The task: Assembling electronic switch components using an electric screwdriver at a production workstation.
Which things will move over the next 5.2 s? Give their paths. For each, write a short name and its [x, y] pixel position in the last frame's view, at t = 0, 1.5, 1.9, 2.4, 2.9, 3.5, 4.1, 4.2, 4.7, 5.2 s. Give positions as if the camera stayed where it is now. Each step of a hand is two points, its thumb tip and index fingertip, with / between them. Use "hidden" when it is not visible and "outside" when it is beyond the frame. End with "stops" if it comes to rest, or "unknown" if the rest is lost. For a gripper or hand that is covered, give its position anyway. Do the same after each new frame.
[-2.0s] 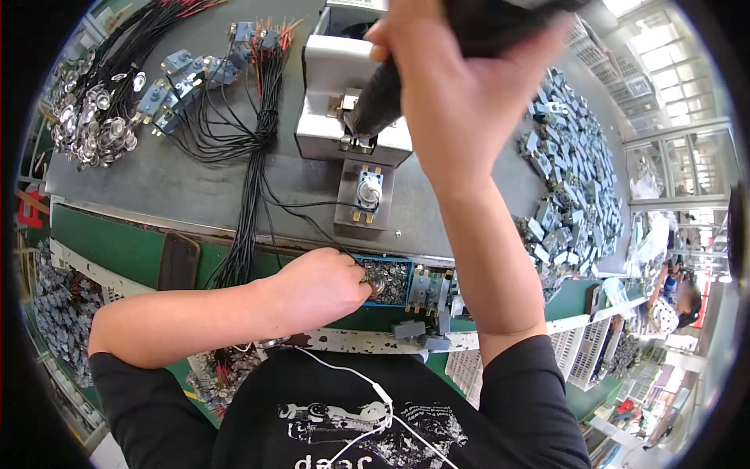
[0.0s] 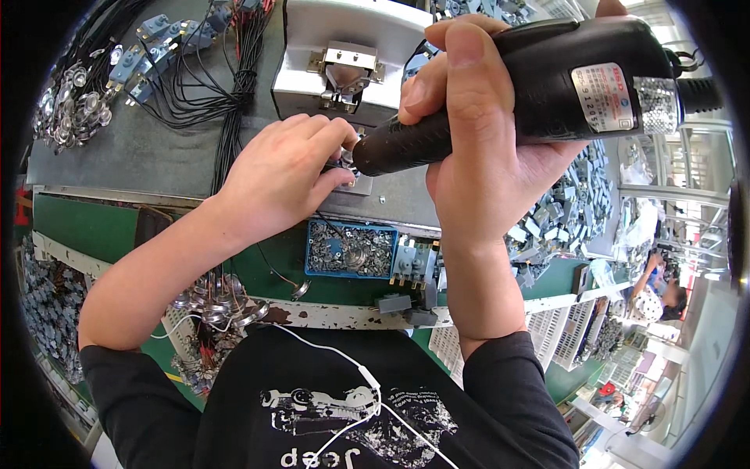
black electric screwdriver: [533, 91] [502, 26] stops
grey switch with metal capsule: [346, 164] [341, 178] [193, 35] hidden hidden hidden hidden hidden hidden hidden
grey switch housing: hidden hidden [473, 108] [358, 165] [347, 157] [355, 148] [350, 156] stops
round metal capsule with black lead: hidden hidden hidden hidden hidden [151, 274] [291, 268] [276, 255] [412, 207] [408, 161]
left hand: [342, 173]/[343, 144] [320, 192]/[337, 161] [191, 4]/outside [208, 239]/[221, 233] [206, 239]/[195, 211] [186, 172]/[186, 163] [280, 171]/[320, 141] [296, 181]/[337, 169] [323, 189]/[330, 175] [329, 159]/[342, 148]
right hand: [366, 27]/outside [530, 12]/outside [478, 119]/[468, 92] [342, 195]/[340, 137] [336, 182]/[345, 144] [344, 181]/[356, 140] [337, 260]/[331, 188] [305, 275]/[304, 206] [389, 236]/[389, 207] [400, 171]/[400, 137]

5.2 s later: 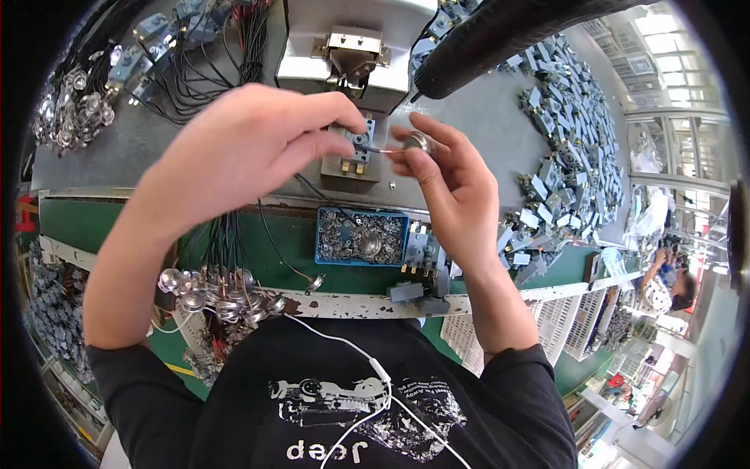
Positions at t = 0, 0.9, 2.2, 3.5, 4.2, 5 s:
black electric screwdriver: [510, 28] [510, 28] [510, 28] [552, 59] outside outside
round metal capsule with black lead: [417, 145] [384, 138] [377, 181] [361, 141] stops
left hand: [335, 144]/[348, 133] [321, 133]/[321, 120] [320, 190]/[347, 187] [341, 154]/[345, 141] [346, 160]/[349, 146] [341, 159]/[350, 139]
right hand: [409, 156]/[408, 121] [394, 146]/[381, 113] [386, 185]/[361, 160] outside unknown

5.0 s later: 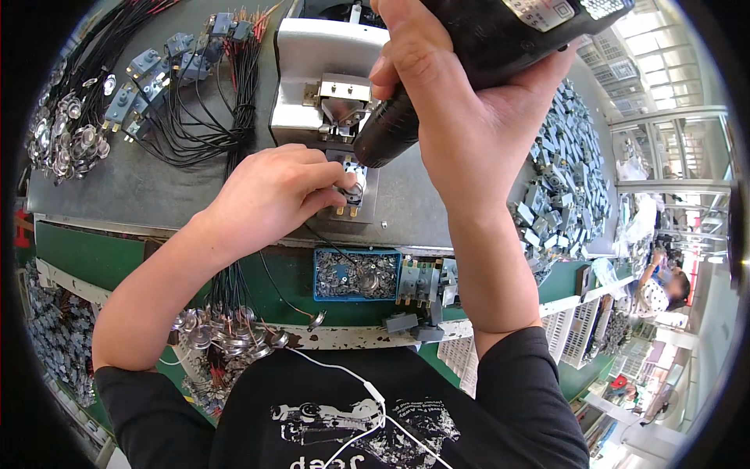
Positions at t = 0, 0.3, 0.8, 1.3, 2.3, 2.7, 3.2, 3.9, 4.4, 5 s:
black electric screwdriver: [486, 41] [445, 43] [430, 83] [443, 101] [471, 11] [519, 56] [542, 102] [539, 134] [495, 105] [530, 126]
left hand: [333, 203]/[341, 183] [335, 202]/[338, 187] [336, 201]/[339, 185] [328, 291]/[330, 286] [336, 301]/[346, 295] [337, 308]/[350, 300] [335, 215]/[339, 205] [343, 205]/[340, 179] [344, 205]/[349, 167] [347, 206]/[352, 167]
right hand: [386, 58]/[509, 16] [342, 22]/outside [323, 81]/outside [414, 80]/[503, 27] outside [410, 28]/[537, 6] [494, 77]/[569, 55] [464, 118]/[526, 58] [448, 93]/[483, 28] [493, 100]/[492, 29]

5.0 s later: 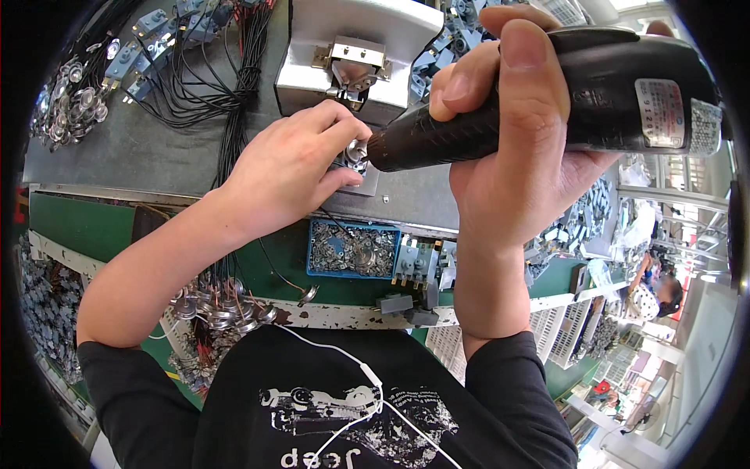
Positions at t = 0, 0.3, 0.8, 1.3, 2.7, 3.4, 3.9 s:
black electric screwdriver: [551, 103] [535, 96] [624, 47] outside [542, 112] [538, 101] [530, 102]
left hand: [349, 176]/[358, 136] [352, 175]/[360, 136] [351, 181]/[353, 150] [351, 178]/[347, 167] [353, 174]/[357, 137] [355, 175]/[357, 139] unknown
right hand: [528, 58]/outside [545, 72]/[522, 2] unknown

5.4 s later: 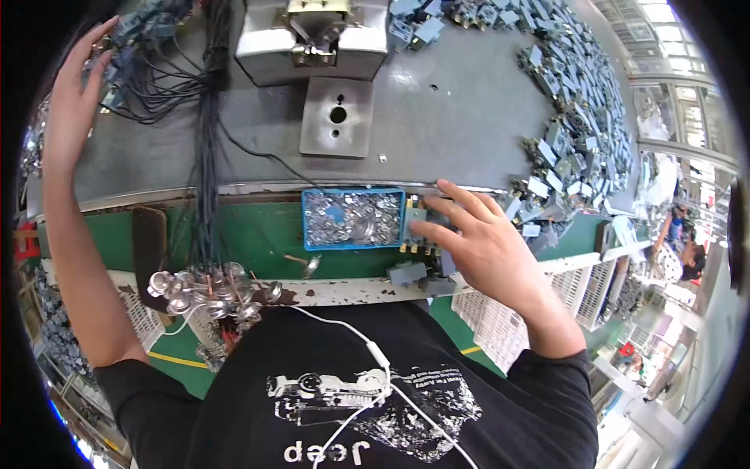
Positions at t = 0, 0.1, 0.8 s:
grey switch housing: [121, 68] [94, 84] [94, 84]
grey switch housing: [443, 223] [436, 228] [355, 115]
left hand: [101, 50]/[111, 21] [130, 55]/[139, 26] [288, 183]/[287, 170]
right hand: [458, 244]/[421, 222] [465, 241]/[434, 223] [353, 150]/[349, 80]

